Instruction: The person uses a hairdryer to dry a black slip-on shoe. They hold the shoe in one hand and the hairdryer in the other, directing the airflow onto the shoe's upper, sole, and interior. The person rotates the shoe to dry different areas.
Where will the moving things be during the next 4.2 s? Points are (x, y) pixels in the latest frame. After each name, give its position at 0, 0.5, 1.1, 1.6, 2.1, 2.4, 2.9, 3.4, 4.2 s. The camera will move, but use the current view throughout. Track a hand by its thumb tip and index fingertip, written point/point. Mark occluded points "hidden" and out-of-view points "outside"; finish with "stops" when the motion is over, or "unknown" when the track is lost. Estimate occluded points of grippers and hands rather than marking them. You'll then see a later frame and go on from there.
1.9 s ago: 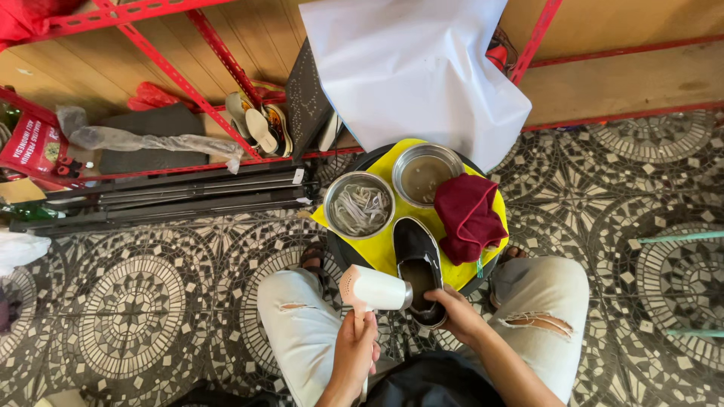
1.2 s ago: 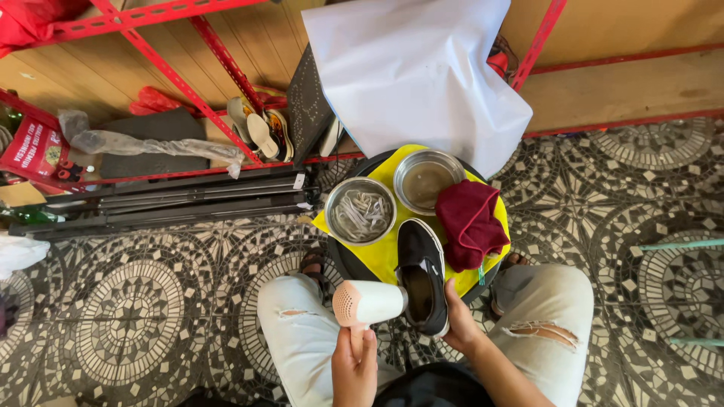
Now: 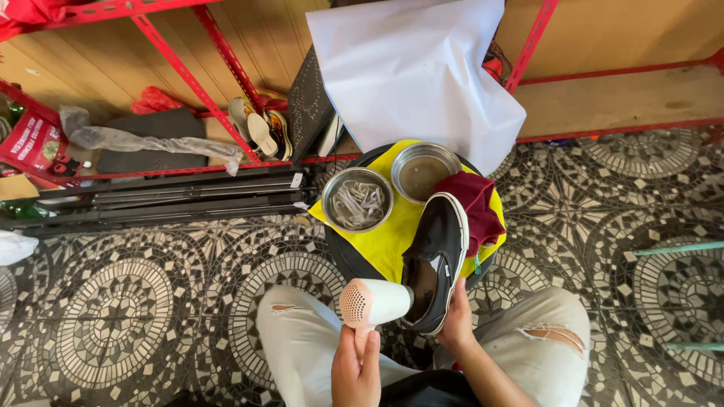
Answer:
black slip-on shoe: (436, 262) (433, 270) (436, 268) (436, 268) (443, 270) stops
white and pink hairdryer: (373, 304) (379, 297) (387, 307) stops
left hand: (373, 341)/(369, 335) (379, 334)/(374, 333) (386, 343)/(378, 341) stops
right hand: (462, 286)/(429, 274) (458, 293)/(425, 282) (460, 293)/(426, 280) (462, 296)/(436, 280) (471, 302)/(450, 286) (475, 301)/(454, 290) (470, 305)/(448, 283) (467, 305)/(446, 285) (468, 307)/(448, 290)

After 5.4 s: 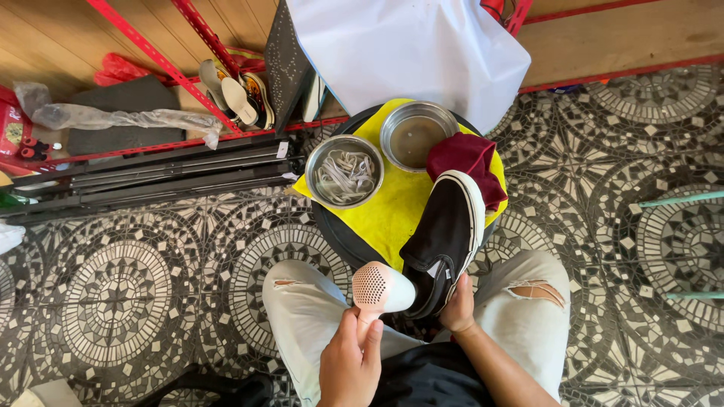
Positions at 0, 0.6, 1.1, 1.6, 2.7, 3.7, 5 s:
black slip-on shoe: (443, 242) (441, 243) (431, 248) (410, 261) (402, 288) stops
white and pink hairdryer: (380, 291) (387, 299) (382, 300) (375, 299) (399, 312) stops
left hand: (377, 330)/(364, 322) (383, 338)/(370, 328) (381, 339)/(368, 331) (375, 338)/(361, 331) (389, 342)/(378, 327) (388, 339)/(379, 324) (384, 337)/(376, 322)
right hand: (469, 279)/(444, 269) (467, 280)/(445, 265) (462, 279)/(441, 273) (439, 270)/(417, 267) (422, 283)/(396, 294) (424, 286)/(395, 308) (425, 287)/(396, 307)

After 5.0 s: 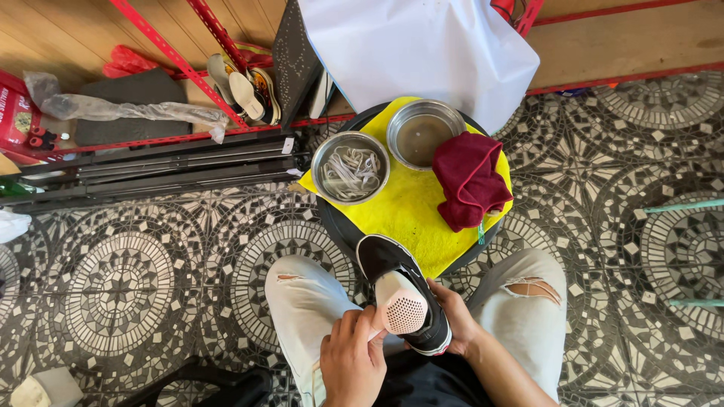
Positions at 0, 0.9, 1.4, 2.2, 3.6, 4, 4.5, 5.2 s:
black slip-on shoe: (404, 288) (429, 241) (442, 235) (455, 247) (481, 245) (469, 247) (454, 241) (434, 249)
white and pink hairdryer: (398, 305) (381, 287) (377, 287) (358, 284) (351, 287) (349, 285) (355, 285) (356, 280)
left hand: (384, 333)/(376, 318) (369, 319)/(377, 324) (369, 321)/(374, 323) (357, 324)/(358, 327) (346, 326)/(357, 322) (344, 324)/(355, 319) (349, 323)/(359, 315) (352, 318)/(361, 311)
right hand: (426, 285)/(396, 304) (455, 267)/(443, 252) (467, 270)/(442, 266) (442, 268)/(451, 271) (438, 272)/(452, 255) (429, 282)/(448, 259) (463, 253)/(440, 265) (470, 230)/(427, 230)

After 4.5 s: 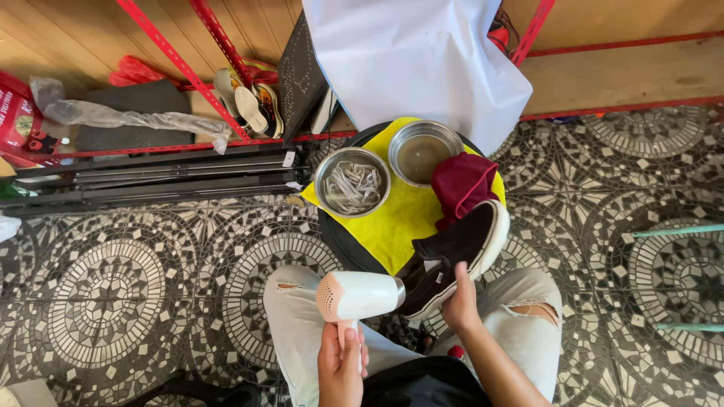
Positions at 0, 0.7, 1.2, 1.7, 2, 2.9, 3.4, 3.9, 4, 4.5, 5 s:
black slip-on shoe: (452, 258) (433, 264) (424, 278) (425, 285) (430, 293) (435, 320) (434, 310) (441, 297) (439, 298) (430, 299) (431, 294)
white and pink hairdryer: (356, 297) (358, 292) (357, 292) (351, 290) (346, 288) (348, 290) (354, 293) (353, 291) (353, 290) (347, 280) (353, 271)
left hand: (350, 335)/(360, 327) (353, 330)/(362, 324) (354, 330)/(362, 322) (351, 328)/(356, 324) (347, 327)/(350, 319) (350, 330)/(349, 313) (354, 333)/(352, 317) (352, 330)/(354, 320) (353, 329)/(354, 319) (350, 320)/(351, 315) (355, 310)/(358, 306)
right hand: (462, 270)/(439, 281) (469, 247)/(427, 246) (445, 252)/(411, 268) (434, 269)/(419, 277) (431, 281)/(419, 278) (444, 285)/(424, 291) (442, 276)/(419, 287) (457, 266)/(433, 272) (453, 266)/(431, 279) (439, 265)/(417, 270) (443, 259)/(420, 272)

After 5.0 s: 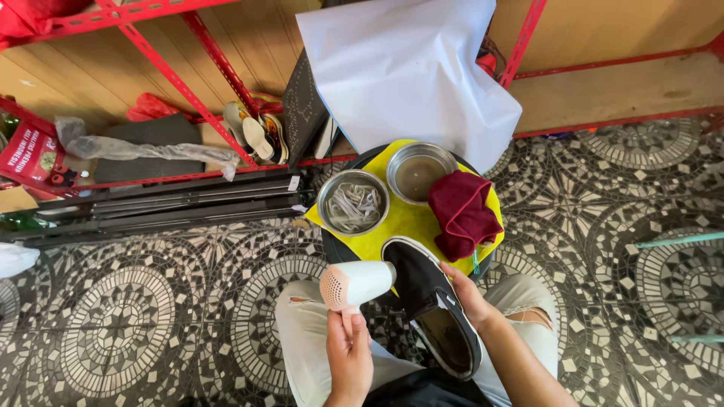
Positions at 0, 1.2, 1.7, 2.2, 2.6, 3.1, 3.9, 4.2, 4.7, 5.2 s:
white and pink hairdryer: (354, 285) (366, 294) (355, 290) (367, 290) (365, 276) (351, 272) (345, 271) (363, 278) (369, 281) (350, 267)
left hand: (357, 323)/(360, 319) (368, 335)/(369, 328) (357, 329)/(359, 323) (374, 323)/(372, 317) (367, 304)/(369, 314) (358, 303)/(352, 306) (353, 301)/(345, 303) (356, 307)/(363, 320) (364, 312)/(365, 308) (350, 297)/(347, 293)

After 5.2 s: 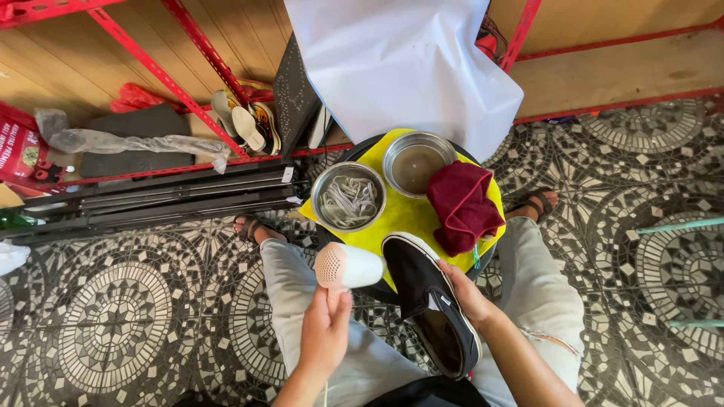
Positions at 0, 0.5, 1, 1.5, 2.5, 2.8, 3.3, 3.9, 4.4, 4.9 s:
black slip-on shoe: (431, 304) (437, 303) (436, 311) (439, 308) (442, 305) (439, 310) (443, 315) (461, 301) (455, 308) (453, 300)
white and pink hairdryer: (346, 268) (385, 296) (342, 263) (392, 301) (393, 306) (375, 287) (345, 269) (394, 303) (376, 287) (384, 293)
left hand: (346, 300)/(343, 294) (379, 332)/(375, 324) (344, 295)/(341, 293) (386, 337)/(378, 317) (388, 343)/(383, 324) (371, 322)/(369, 312) (345, 302)/(346, 309) (388, 340)/(385, 323) (374, 322)/(374, 321) (381, 328)/(382, 320)
right hand: (440, 269)/(418, 277) (443, 269)/(419, 275) (444, 275)/(423, 280) (445, 273)/(421, 283) (450, 272)/(425, 283) (449, 275)/(428, 286) (454, 279)/(420, 305) (457, 279)/(420, 308) (459, 278)/(421, 301) (471, 268)/(434, 283)

